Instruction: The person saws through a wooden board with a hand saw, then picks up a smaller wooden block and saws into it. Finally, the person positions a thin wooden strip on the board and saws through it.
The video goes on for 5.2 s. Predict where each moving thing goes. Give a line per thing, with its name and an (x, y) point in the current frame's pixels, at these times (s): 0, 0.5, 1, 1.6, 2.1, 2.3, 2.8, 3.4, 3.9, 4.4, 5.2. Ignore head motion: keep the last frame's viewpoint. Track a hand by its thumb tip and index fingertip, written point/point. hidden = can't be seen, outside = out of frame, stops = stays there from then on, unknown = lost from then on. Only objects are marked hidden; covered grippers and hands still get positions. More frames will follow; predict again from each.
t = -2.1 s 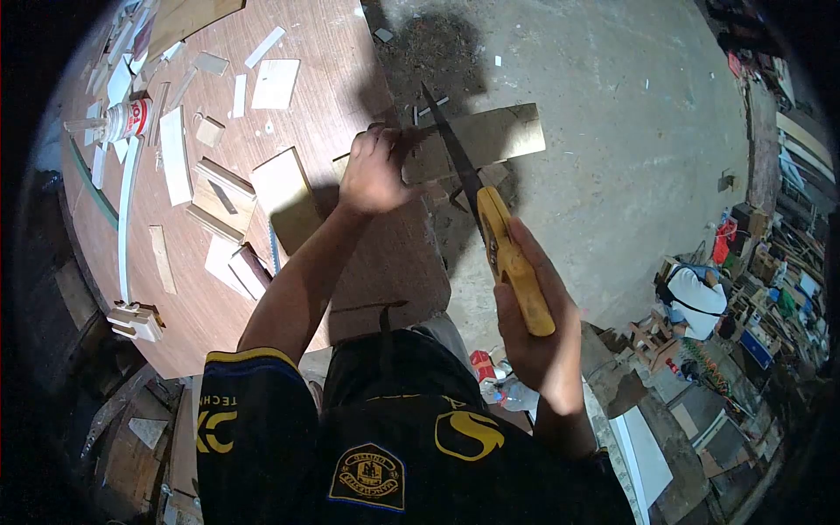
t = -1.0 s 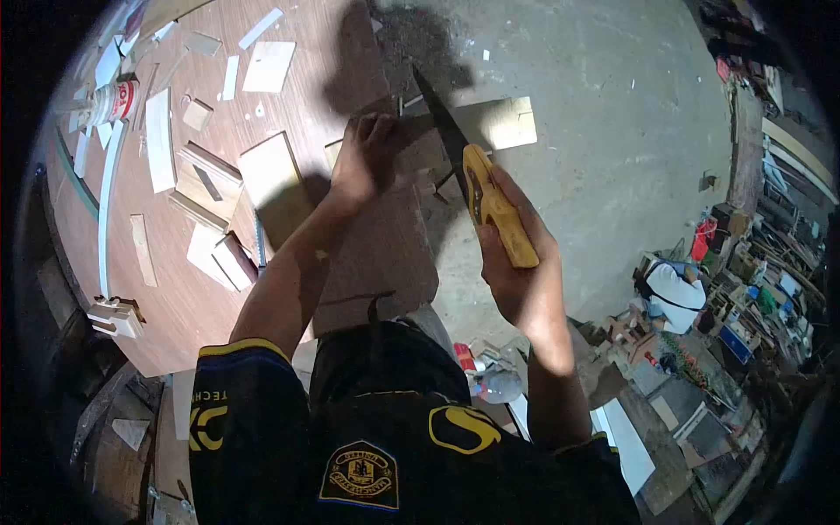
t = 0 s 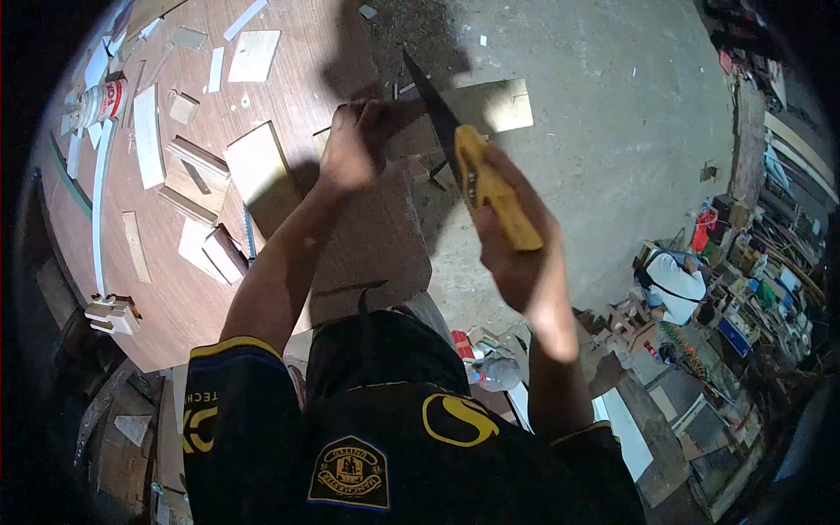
hand saw with yellow handle: (462, 144) (487, 161) (485, 166) (494, 175) (474, 171) (463, 183) (464, 191) (459, 182) stops
curved layered wooden board: (428, 121) (435, 127) (430, 121) (435, 134) (428, 126) (426, 135) (419, 149) (419, 143) (428, 140) (417, 143) (418, 145)
left hand: (405, 159)/(398, 108) (411, 163)/(400, 111) (405, 157)/(398, 108) (409, 161)/(399, 107) (393, 114)/(375, 103) (388, 111)/(371, 106) (385, 117)/(356, 85) (382, 116)/(355, 86) (422, 160)/(389, 117) (404, 159)/(390, 121) (399, 169)/(386, 128)
right hand: (483, 213)/(494, 156) (509, 244)/(520, 178) (510, 247)/(522, 180) (521, 262)/(533, 191) (498, 261)/(507, 199) (480, 269)/(499, 203) (479, 275)/(497, 213) (473, 262)/(492, 201) (467, 263)/(490, 204) (471, 256)/(490, 194) (478, 256)/(492, 195)

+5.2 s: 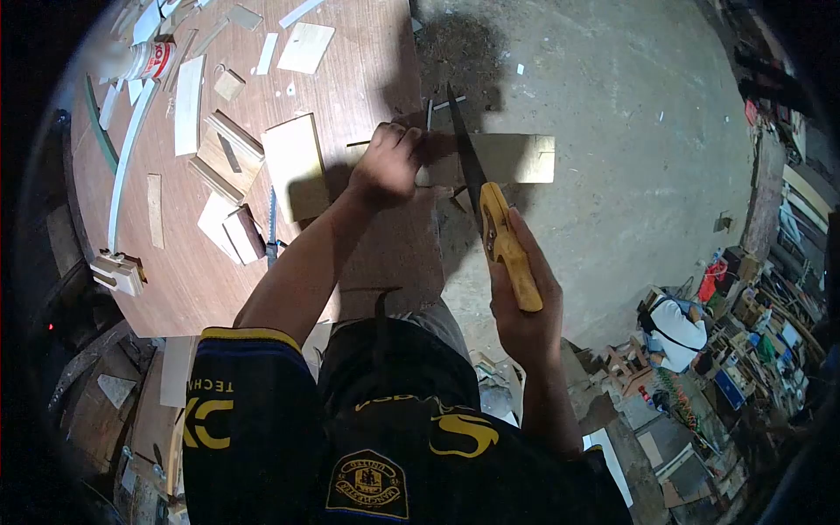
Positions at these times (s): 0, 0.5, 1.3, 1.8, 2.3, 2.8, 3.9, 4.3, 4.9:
hand saw with yellow handle: (487, 194) (475, 217) (476, 217) (478, 216) (482, 206) (476, 199) (473, 202) (471, 206) (471, 255)
left hand: (429, 181)/(422, 139) (433, 187)/(423, 140) (429, 177)/(415, 134) (424, 179)/(433, 130) (434, 180)/(436, 129) (426, 182)/(422, 132) (425, 182)/(423, 130) (424, 178)/(432, 134) (427, 170)/(437, 128)
right hand: (497, 270)/(518, 215) (476, 289)/(496, 259) (478, 283)/(497, 255) (481, 279)/(501, 254) (481, 266)/(505, 240) (478, 261)/(499, 234) (468, 262)/(489, 235) (465, 262)/(486, 237) (467, 313)/(486, 292)

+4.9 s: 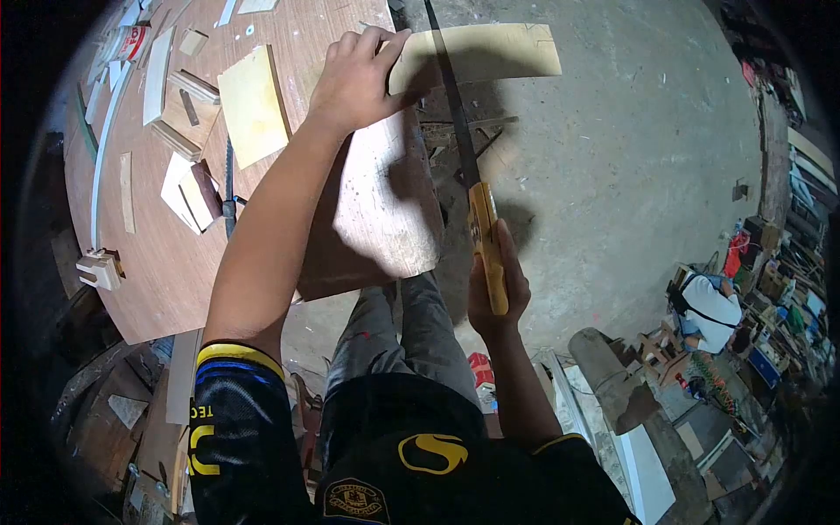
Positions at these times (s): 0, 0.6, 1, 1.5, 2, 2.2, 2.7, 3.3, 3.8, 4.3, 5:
hand saw with yellow handle: (472, 173) (480, 197) (467, 134) (470, 112) (490, 225) (505, 215) (473, 115) (469, 115) (466, 123) (466, 111) (471, 142)
right hand: (476, 261)/(500, 223) (482, 289)/(506, 255) (474, 219)/(498, 178) (480, 193)/(502, 150) (493, 315)/(515, 291) (513, 306)/(527, 281) (485, 202)/(511, 160) (481, 198)/(502, 159) (473, 205)/(498, 165) (474, 195)/(496, 153) (479, 222)/(503, 186)

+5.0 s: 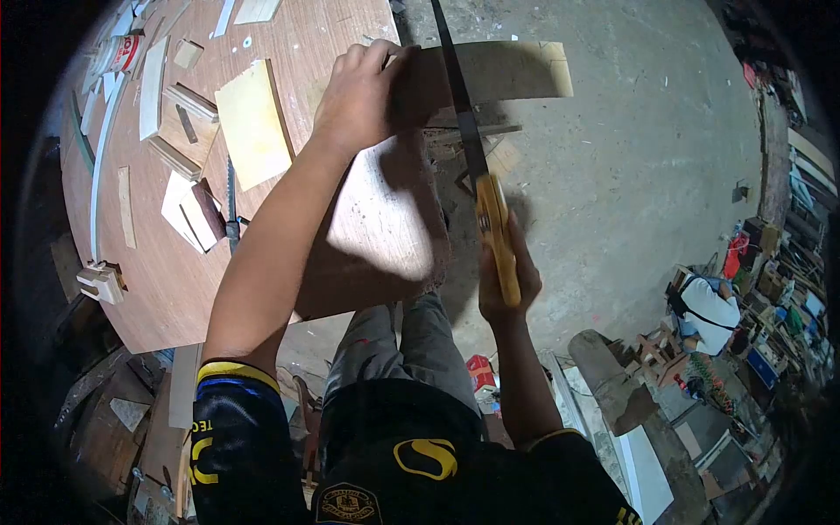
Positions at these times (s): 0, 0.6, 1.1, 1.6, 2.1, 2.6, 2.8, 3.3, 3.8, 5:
hand saw with yellow handle: (479, 168) (480, 169) (483, 175) (479, 126) (481, 115) (505, 235) (514, 293) (534, 174) (503, 136) (499, 62)
left hand: (406, 108)/(411, 49) (410, 105)/(412, 46) (392, 103)/(399, 54) (414, 104)/(413, 40) (413, 101)/(414, 38) (428, 99)/(411, 40) (426, 97)/(411, 40) (428, 101)/(407, 40) (425, 101)/(405, 37) (428, 108)/(421, 48)
right hand: (486, 249)/(511, 214) (485, 254)/(511, 217) (489, 256)/(518, 222) (485, 213)/(508, 169) (490, 195)/(512, 150) (509, 307)/(528, 279) (521, 371)/(542, 350) (543, 272)/(577, 230) (528, 229)/(551, 181) (545, 169)/(556, 94)

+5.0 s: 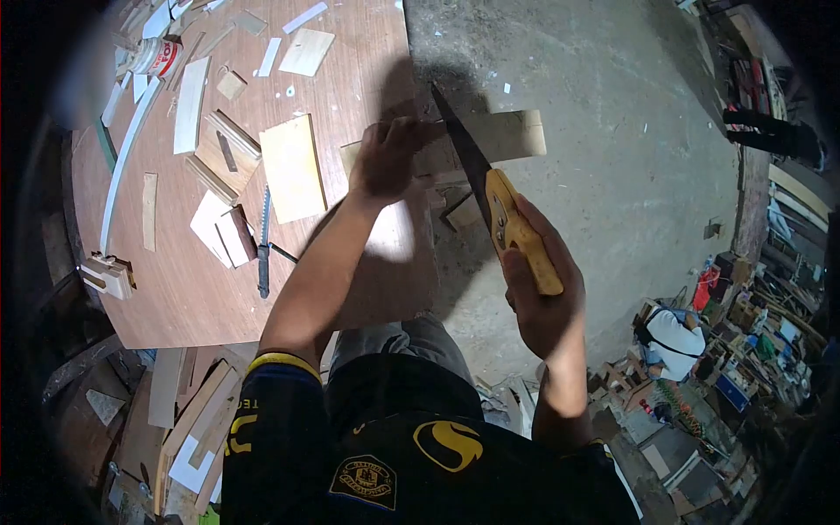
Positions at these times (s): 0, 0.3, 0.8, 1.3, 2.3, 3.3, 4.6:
hand saw with yellow handle: (491, 186) (483, 142) (477, 142) (477, 132) (487, 175) (486, 179) (485, 164)
left hand: (434, 177)/(435, 129) (428, 164)/(421, 122) (435, 131)/(424, 123) (433, 131)/(421, 127) (434, 132)/(424, 127) (423, 184)/(428, 140) (410, 158)/(423, 133)
right hand: (507, 255)/(521, 207) (508, 192)/(516, 151) (499, 198)/(506, 151) (496, 177)/(505, 138) (505, 223)/(516, 213) (498, 240)/(515, 208) (502, 219)/(514, 187)

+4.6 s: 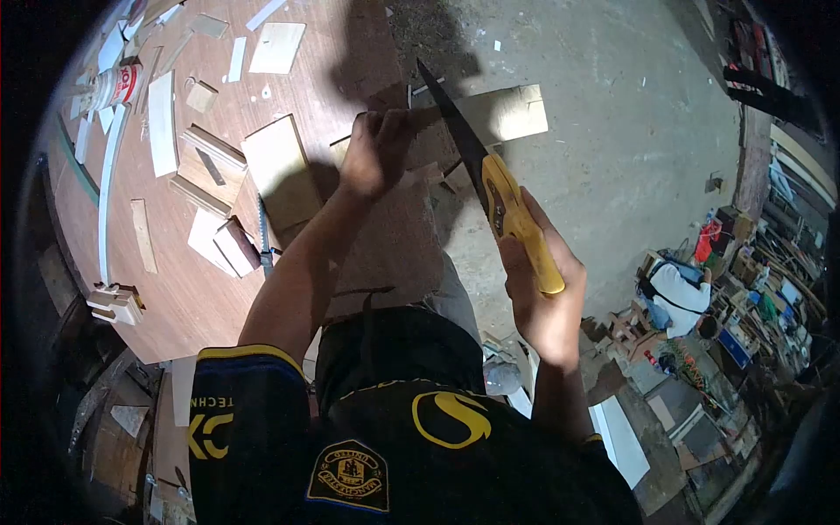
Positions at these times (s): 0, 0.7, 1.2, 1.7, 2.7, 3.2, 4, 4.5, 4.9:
hand saw with yellow handle: (487, 172) (488, 165) (468, 225) (588, 238) (601, 265) (610, 266) (512, 245) (497, 241) (496, 253)
curved layered wooden board: (440, 131) (441, 129) (446, 132) (453, 131) (473, 171) (481, 174) (448, 158) stops
left hand: (403, 145)/(415, 118) (414, 156)/(421, 120) (401, 152)/(390, 115) (439, 169)/(418, 105) (423, 188)/(432, 186) (440, 190)/(443, 185) (438, 144)/(424, 120) (406, 148)/(412, 133) (434, 185)/(424, 135)
right hand: (508, 233)/(519, 193) (508, 233)/(522, 191) (463, 272)/(484, 242) (580, 330)/(589, 295) (592, 355)/(595, 315) (600, 355)/(603, 314) (530, 311)/(531, 283) (515, 308)/(524, 279) (505, 329)/(523, 291)

